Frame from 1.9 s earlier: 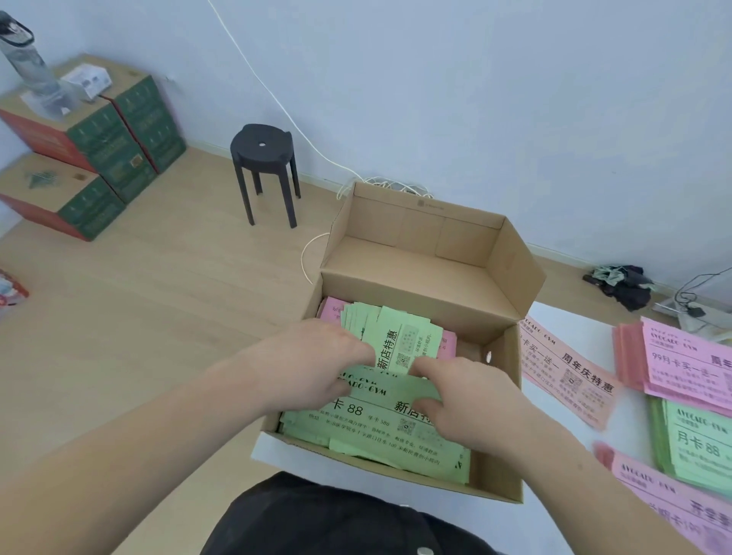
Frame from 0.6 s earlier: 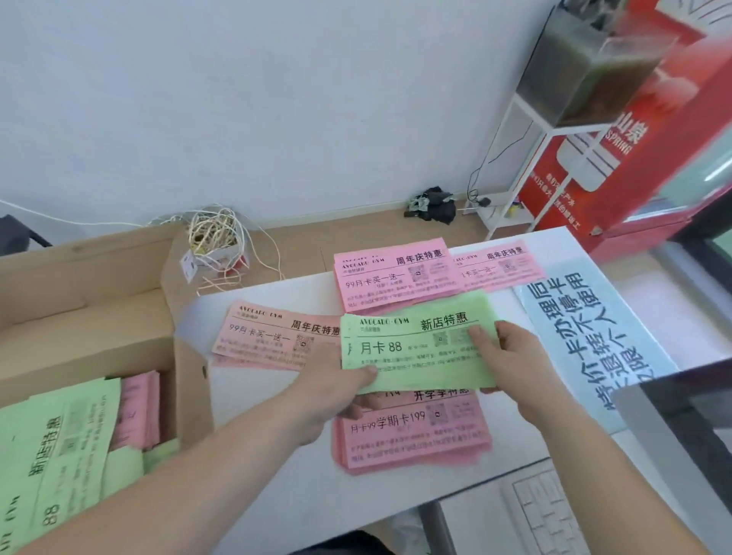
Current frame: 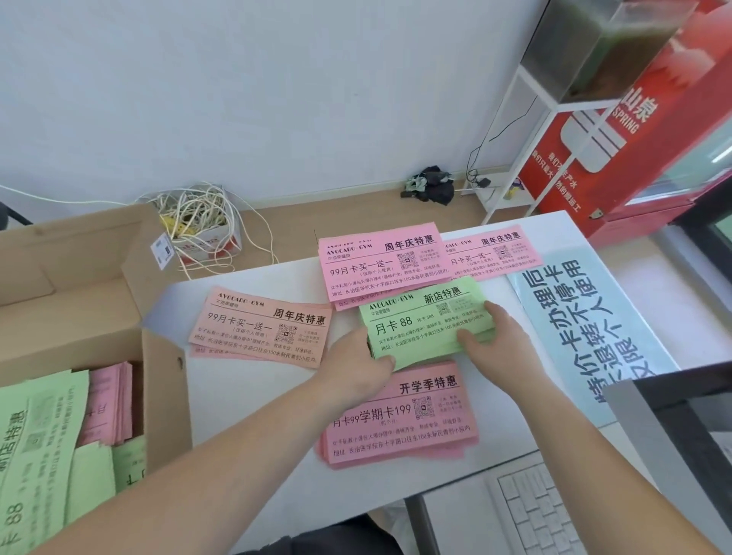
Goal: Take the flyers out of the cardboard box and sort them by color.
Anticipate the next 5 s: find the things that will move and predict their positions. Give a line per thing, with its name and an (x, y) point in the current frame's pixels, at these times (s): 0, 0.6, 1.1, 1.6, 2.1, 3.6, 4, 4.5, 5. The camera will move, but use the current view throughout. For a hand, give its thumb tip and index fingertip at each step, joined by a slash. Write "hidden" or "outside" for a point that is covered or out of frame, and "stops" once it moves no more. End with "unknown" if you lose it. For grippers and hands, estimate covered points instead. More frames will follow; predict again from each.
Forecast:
bunch of green flyers: (427, 323) (382, 334) stops
bunch of green flyers: (34, 463) (34, 463) outside outside outside outside outside outside outside
left hand: (391, 360)/(392, 338) outside outside outside outside outside outside outside outside
right hand: (463, 332)/(485, 305) (7, 489)/(2, 477) (5, 486)/(16, 430) outside (42, 404)/(19, 402) (17, 409)/(6, 412) (19, 429)/(9, 419) outside outside

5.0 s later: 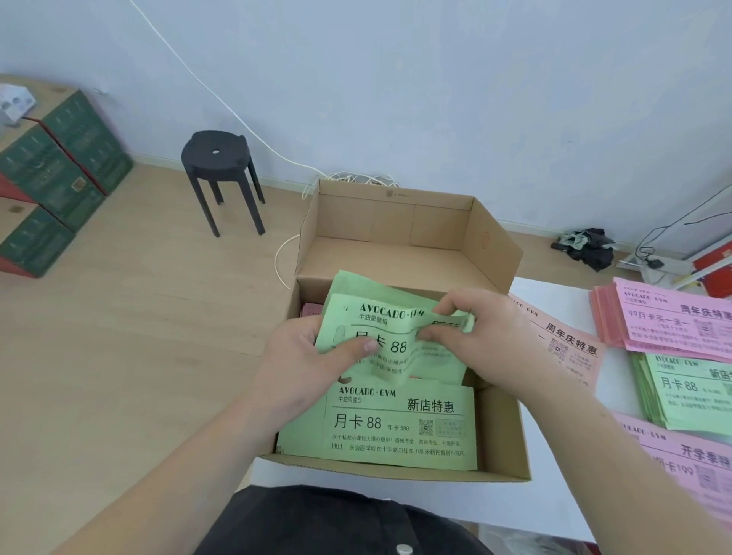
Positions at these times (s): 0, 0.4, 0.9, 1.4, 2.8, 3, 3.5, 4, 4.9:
bunch of green flyers: (391, 338) (416, 316) (406, 349) (360, 385) (402, 417) (397, 401) (474, 329) (671, 382) (687, 394)
left hand: (370, 337)/(372, 329) (316, 325)/(338, 316) (363, 302)/(382, 301) (328, 354)/(343, 339) (367, 402)/(385, 389) (372, 389)/(373, 379) (446, 320)/(454, 314) (669, 388)/(674, 391) (531, 376)/(539, 369)
right hand: (420, 329)/(438, 322) (488, 301)/(470, 296) (481, 339)/(469, 333) (388, 362)/(383, 355) (409, 408)/(403, 383) (415, 405)/(416, 387) (550, 354)/(570, 356) outside (562, 359)/(548, 350)

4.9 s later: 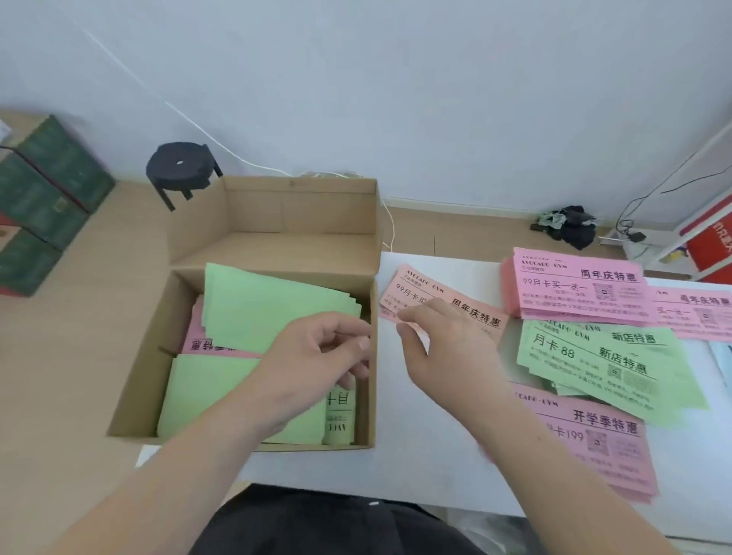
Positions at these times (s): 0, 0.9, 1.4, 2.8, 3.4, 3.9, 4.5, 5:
bunch of green flyers: (274, 309) (266, 317) (245, 347) (251, 353) (236, 295) (267, 281) (264, 282) (263, 382)
left hand: (358, 343)/(367, 336) (243, 379)/(251, 346) (201, 337)/(202, 316) (210, 307)/(237, 341) (194, 303)/(178, 312) (167, 286)/(179, 293) (209, 298)/(221, 290) (228, 360)/(259, 339)
right hand: (403, 326)/(397, 319) (259, 298)/(251, 303) (281, 348)/(254, 337) (243, 346)/(226, 341) (304, 249)/(266, 276) (331, 301)/(326, 296) (286, 310)/(296, 303) (288, 368)/(290, 367)

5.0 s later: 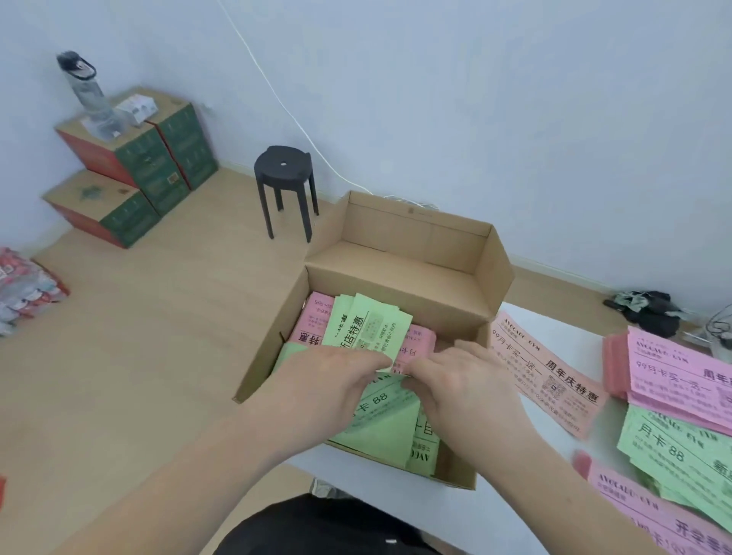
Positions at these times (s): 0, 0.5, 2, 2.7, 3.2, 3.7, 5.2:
bunch of green flyers: (383, 395) (407, 373) (371, 384) (379, 369) (364, 376) (357, 352) (432, 355)
left hand: (366, 365)/(392, 353) (360, 394)/(316, 369) (343, 368)/(350, 378) (325, 366)/(323, 359) (338, 368)/(328, 359) (314, 326)/(323, 326) (327, 367)/(326, 349)
right hand: (410, 388)/(415, 388) (433, 357)/(437, 363) (368, 367)/(372, 363) (422, 380)/(412, 367) (414, 365)/(395, 363) (409, 374)/(377, 324) (462, 352)/(456, 335)

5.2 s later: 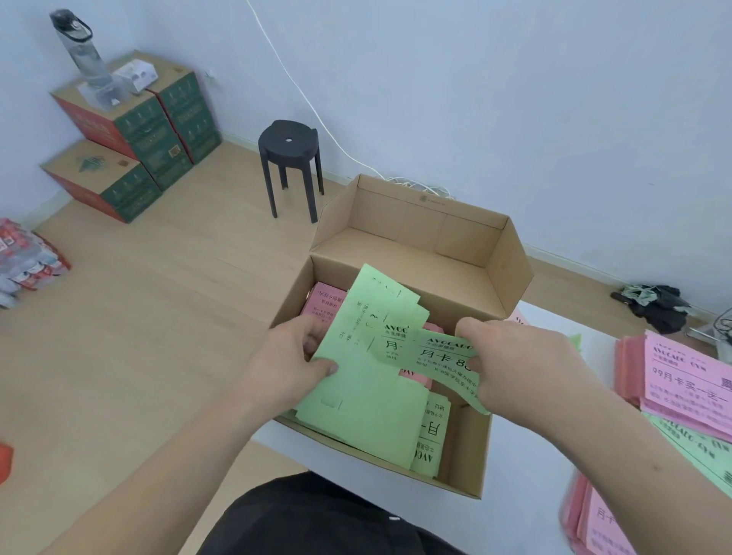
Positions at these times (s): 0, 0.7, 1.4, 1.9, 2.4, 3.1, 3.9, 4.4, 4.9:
bunch of green flyers: (444, 360) (469, 397) (447, 379) (425, 372) (426, 376) (445, 338) (476, 345) (459, 341) (470, 327)
loose green flyers: hidden hidden hidden hidden hidden (361, 369) (360, 370) (371, 369) (344, 345)
left hand: (332, 365)/(332, 346) (315, 355)/(330, 353) (333, 326)/(340, 314) (357, 373)/(375, 383) (397, 350)/(410, 341) (351, 377)/(328, 348) (357, 403)/(344, 375) (353, 370)/(351, 355) (306, 299)/(310, 322)
right hand: (476, 358)/(471, 341) (442, 347)/(452, 356) (440, 326)/(456, 347) (412, 339)/(413, 346) (410, 329)/(399, 345) (471, 317)/(466, 316) (509, 321)/(506, 318) (483, 311)/(480, 312) (496, 304)/(495, 312)

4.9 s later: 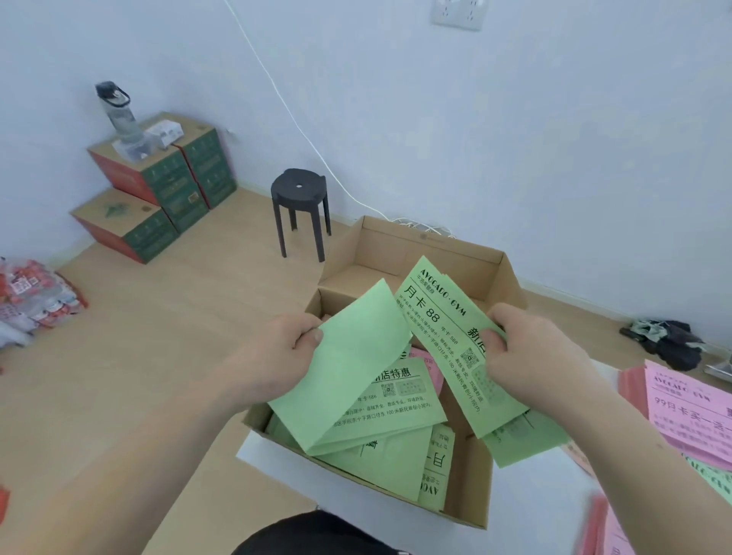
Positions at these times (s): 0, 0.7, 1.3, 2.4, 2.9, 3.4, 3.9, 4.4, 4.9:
bunch of green flyers: (467, 352) (457, 352) (413, 366) (462, 371) (428, 367) (439, 359) (415, 359) (415, 358) (427, 364)
loose green flyers: (349, 372) (342, 361) (312, 402) (376, 399) (366, 398) (382, 362) (362, 410) (376, 400) (373, 398)
left hand: (313, 326)/(316, 349) (312, 326)/(322, 338) (389, 365)/(399, 368) (327, 379)/(338, 375) (334, 381)/(353, 379) (368, 347)/(374, 309) (383, 338)/(374, 338) (351, 395)/(344, 356) (327, 396)/(342, 365)
right hand: (490, 330)/(490, 338) (477, 330)/(469, 339) (440, 341)/(425, 346) (484, 347)/(478, 324) (446, 346)/(436, 333) (450, 331)/(441, 318) (444, 328)/(427, 325) (450, 384)/(439, 356) (446, 358)/(435, 323)

